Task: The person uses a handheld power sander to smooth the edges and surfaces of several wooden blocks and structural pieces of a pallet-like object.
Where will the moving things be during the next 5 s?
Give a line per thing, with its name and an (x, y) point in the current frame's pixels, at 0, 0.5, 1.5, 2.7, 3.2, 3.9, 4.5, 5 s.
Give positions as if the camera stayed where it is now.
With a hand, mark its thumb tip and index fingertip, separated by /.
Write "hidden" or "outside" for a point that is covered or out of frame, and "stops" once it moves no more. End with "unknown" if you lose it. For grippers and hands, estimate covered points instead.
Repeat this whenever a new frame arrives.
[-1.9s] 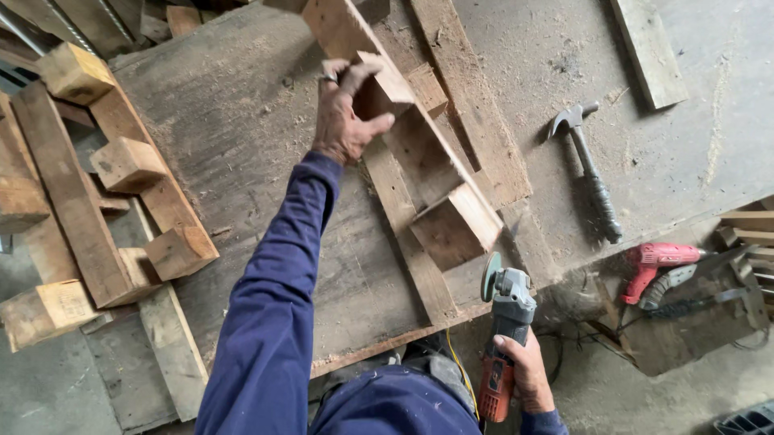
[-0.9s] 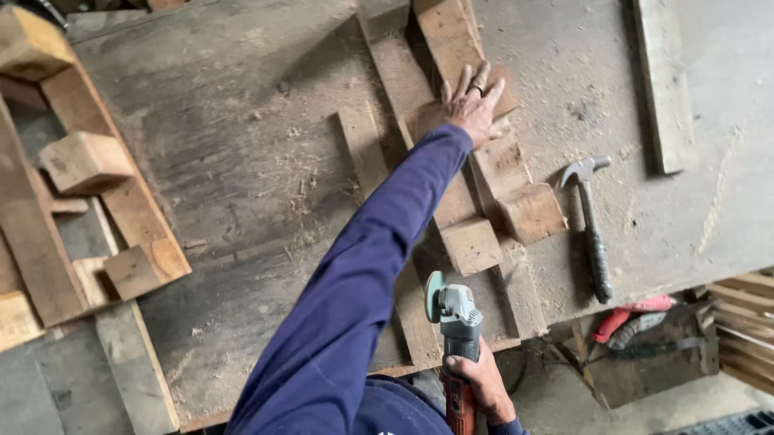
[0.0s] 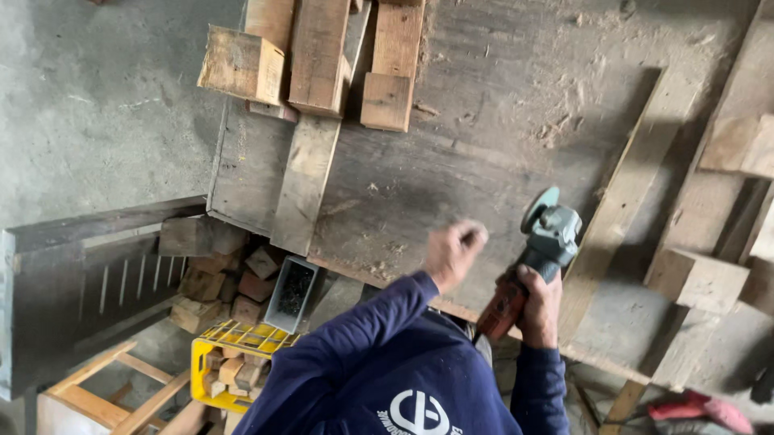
angle grinder with green sanding disc: (536, 260) (457, 223) (500, 253) (501, 310) (501, 311) (517, 330) (473, 312) (456, 299)
wooden pallet runner with a yellowish end block: (394, 42) (394, 42) (431, 96) (465, 185) (455, 191) (440, 221) (437, 216) (437, 216)
left hand: (483, 232)/(483, 233) (389, 135)/(356, 94) (436, 237)/(444, 187) (449, 184)/(445, 146) (444, 230)/(426, 211) (413, 244)/(413, 235) (456, 327)/(452, 304) (468, 311)/(472, 306)
right hand: (525, 269)/(528, 258) (442, 228)/(456, 217) (484, 253)/(500, 245) (482, 317)/(498, 305) (482, 314)/(499, 303) (499, 331)/(517, 316) (453, 317)/(477, 298) (431, 339)/(470, 302)

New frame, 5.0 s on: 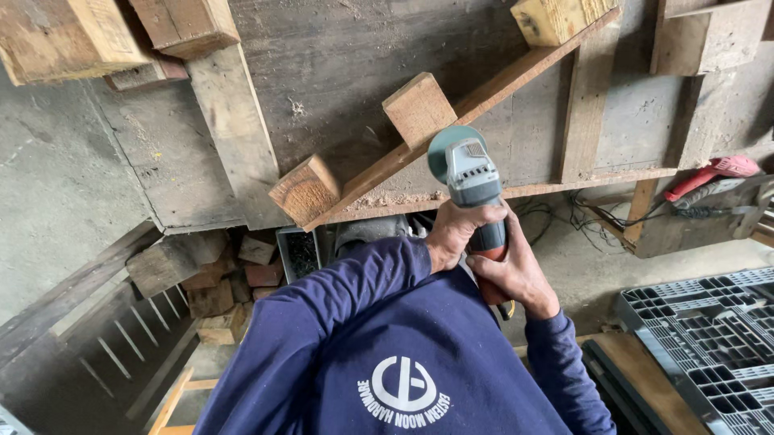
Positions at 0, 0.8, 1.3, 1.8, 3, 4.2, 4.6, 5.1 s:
angle grinder with green sanding disc: (479, 203) (473, 189) (466, 173) (463, 167) (466, 172) (466, 185) (475, 179) (484, 159)
left hand: (498, 210)/(499, 202) (492, 196)/(496, 195) (487, 178)/(490, 179) (484, 172)/(485, 170) (486, 166)/(486, 160) (487, 179)/(489, 173) (496, 173)/(497, 166) (509, 165)/(511, 160)
right hand: (470, 255)/(494, 198) (463, 254)/(500, 193) (460, 238)/(494, 176) (457, 234)/(489, 171) (488, 232)/(489, 156) (499, 242)/(495, 168) (509, 237)/(502, 164) (517, 228)/(515, 156)

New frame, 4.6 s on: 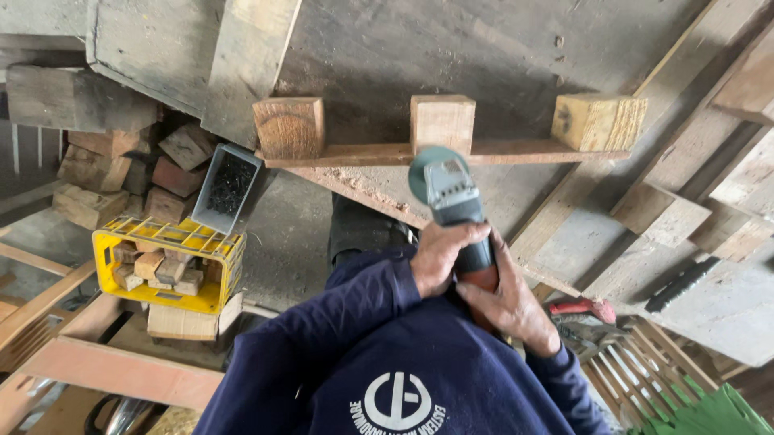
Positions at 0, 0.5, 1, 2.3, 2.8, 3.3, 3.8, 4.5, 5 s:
angle grinder with green sanding disc: (461, 220) (476, 207) (483, 230) (447, 234) (502, 235) (551, 233) (596, 236) (644, 220) (653, 195)
left hand: (483, 226)/(485, 221) (496, 226)/(496, 222) (506, 241)/(505, 233) (464, 246)/(462, 234) (515, 248)/(511, 237) (567, 248)/(560, 236) (613, 251)/(605, 242) (670, 237)/(656, 231) (691, 209)/(678, 199)
right hand: (460, 285)/(489, 221) (469, 281)/(500, 221) (474, 291)/(508, 230) (450, 297)/(482, 231) (491, 295)/(534, 237) (532, 289)/(579, 238) (571, 285)/(619, 242) (619, 276)/(657, 235) (625, 256)/(660, 215)

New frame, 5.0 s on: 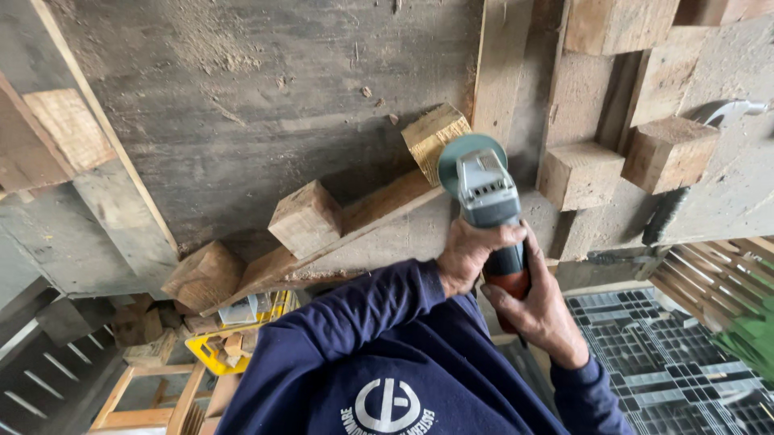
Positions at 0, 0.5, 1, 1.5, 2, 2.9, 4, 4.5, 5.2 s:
angle grinder with green sanding disc: (493, 217) (487, 215) (488, 226) (488, 248) (503, 222) (501, 242) (472, 208) (468, 214) (456, 238)
left hand: (518, 232)/(513, 216) (510, 228)/(509, 216) (512, 242)/(509, 229) (516, 265)/(516, 257) (531, 238)/(528, 225) (526, 261)/(523, 250) (498, 224)/(495, 213) (494, 234)/(491, 220) (481, 250)/(480, 239)
right hand: (487, 289)/(523, 221) (483, 286)/(516, 215) (485, 297)/(516, 228) (483, 315)/(515, 250) (496, 291)/(529, 227) (489, 312)/(521, 252) (475, 281)/(504, 210) (475, 288)/(504, 214) (458, 305)/(484, 233)

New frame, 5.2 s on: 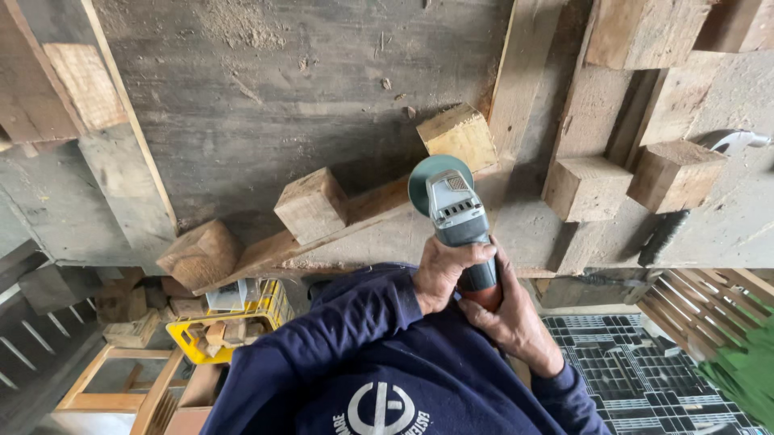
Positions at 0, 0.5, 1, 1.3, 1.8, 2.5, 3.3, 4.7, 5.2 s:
angle grinder with green sanding disc: (463, 232) (484, 205) (491, 224) (496, 216) (490, 242) (465, 253) (387, 285) (480, 243) (475, 227)
left hand: (489, 245)/(488, 235) (506, 229)/(504, 220) (521, 241)/(518, 233) (522, 242)/(516, 234) (517, 261)/(511, 255) (486, 274)/(482, 262) (404, 301)/(405, 290) (500, 256)/(500, 245) (497, 243)/(498, 234)
right hand: (460, 300)/(491, 230) (474, 287)/(499, 221) (482, 293)/(505, 230) (482, 289)/(503, 230) (479, 308)/(501, 249) (450, 316)/(475, 259) (376, 339)/(405, 282) (477, 312)/(511, 248) (471, 300)/(504, 237)

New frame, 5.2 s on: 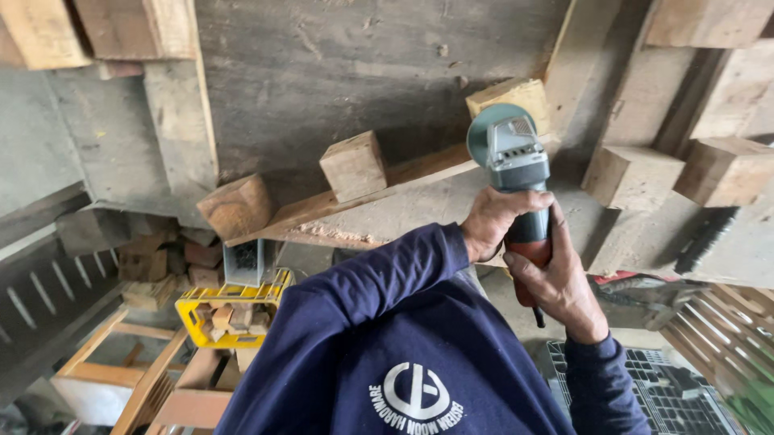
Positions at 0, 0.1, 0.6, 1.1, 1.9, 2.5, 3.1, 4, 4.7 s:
angle grinder with green sanding disc: (521, 188) (524, 197) (525, 192) (546, 186) (566, 169) (530, 193) (521, 217) (347, 267) (383, 245)
left hand: (544, 203)/(544, 198) (549, 208)/(546, 201) (547, 200)/(545, 195) (571, 204)/(566, 196) (592, 185)/(587, 174) (553, 215)/(549, 209) (544, 233)/(539, 226) (362, 281)/(367, 270) (398, 258)/(405, 249)
right hand: (511, 261)/(549, 203) (510, 263)/(552, 203) (512, 258)/(551, 196) (531, 258)/(569, 200) (548, 242)/(588, 184) (515, 268)/(545, 212) (502, 276)/(530, 227) (339, 323)/(374, 271) (379, 307)/(411, 251)

